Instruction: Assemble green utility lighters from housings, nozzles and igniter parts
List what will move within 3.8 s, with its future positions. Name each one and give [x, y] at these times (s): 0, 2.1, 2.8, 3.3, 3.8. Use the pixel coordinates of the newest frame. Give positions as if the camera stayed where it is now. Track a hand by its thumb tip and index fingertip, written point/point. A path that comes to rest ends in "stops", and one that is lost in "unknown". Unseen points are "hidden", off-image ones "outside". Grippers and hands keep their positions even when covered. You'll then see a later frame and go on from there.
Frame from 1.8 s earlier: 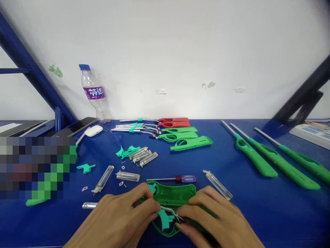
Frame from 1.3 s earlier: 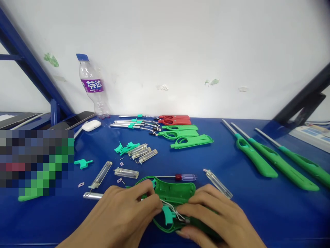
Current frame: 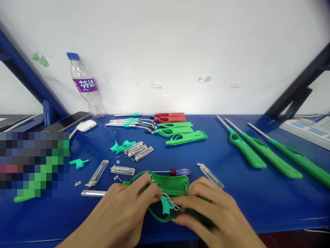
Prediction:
left hand: [134, 198]/[159, 201] [149, 194]/[165, 205] [162, 205]/[166, 211] [131, 199]/[155, 197] [129, 203]/[154, 210]
right hand: [176, 213]/[172, 206] [176, 212]/[174, 204] [173, 210]/[173, 190] [172, 220]/[171, 203] [172, 225]/[167, 205]

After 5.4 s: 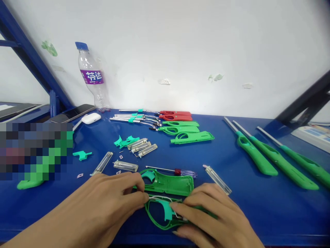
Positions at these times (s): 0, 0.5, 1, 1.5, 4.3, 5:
green lighter housing with metal nozzle and igniter: [168, 211] [167, 212] [168, 211] [168, 212] [174, 209] [173, 207]
clear plastic fuel tank: [218, 179] [218, 179] [218, 179] [218, 179] [218, 179] [196, 188]
left hand: [126, 194]/[147, 210] [141, 188]/[140, 211] [144, 200]/[156, 202] [149, 205]/[161, 205] [159, 193]/[166, 199] [161, 191]/[172, 191]

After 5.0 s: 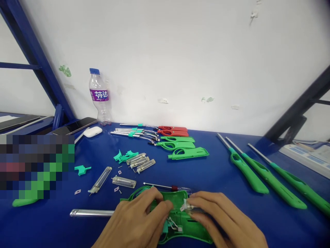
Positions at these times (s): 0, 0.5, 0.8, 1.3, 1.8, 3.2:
clear plastic fuel tank: [192, 206] [187, 211] [186, 212] [185, 213] [185, 214] [183, 218]
left hand: [159, 208]/[170, 209] [158, 211]/[169, 214] [158, 210]/[169, 214] [160, 211]/[169, 216] [162, 212]/[169, 217] [155, 215]/[169, 221]
right hand: [199, 213]/[190, 203] [193, 218]/[182, 209] [192, 218]/[182, 208] [190, 220]/[181, 209] [190, 218]/[181, 208] [190, 223]/[181, 215]

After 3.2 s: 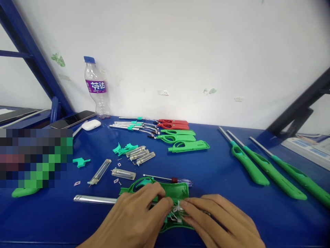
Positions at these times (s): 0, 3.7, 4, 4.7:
left hand: [154, 206]/[168, 211] [169, 216]/[170, 207] [163, 212]/[170, 204] [138, 200]/[159, 205]
right hand: [189, 213]/[180, 206] [193, 207]/[184, 198] stops

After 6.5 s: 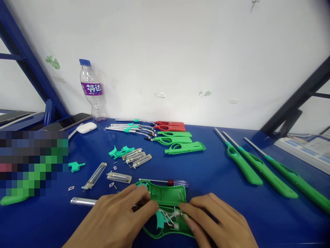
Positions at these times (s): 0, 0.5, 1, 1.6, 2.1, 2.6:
left hand: [131, 207]/[154, 212] [152, 213]/[152, 216] [149, 209]/[153, 224] [151, 214]/[158, 211] unknown

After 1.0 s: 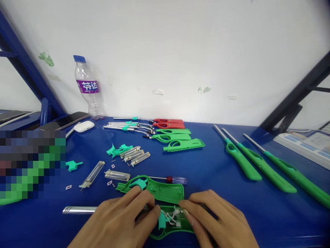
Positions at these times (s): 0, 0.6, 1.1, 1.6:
left hand: [146, 208]/[151, 222] [148, 213]/[157, 209] unknown

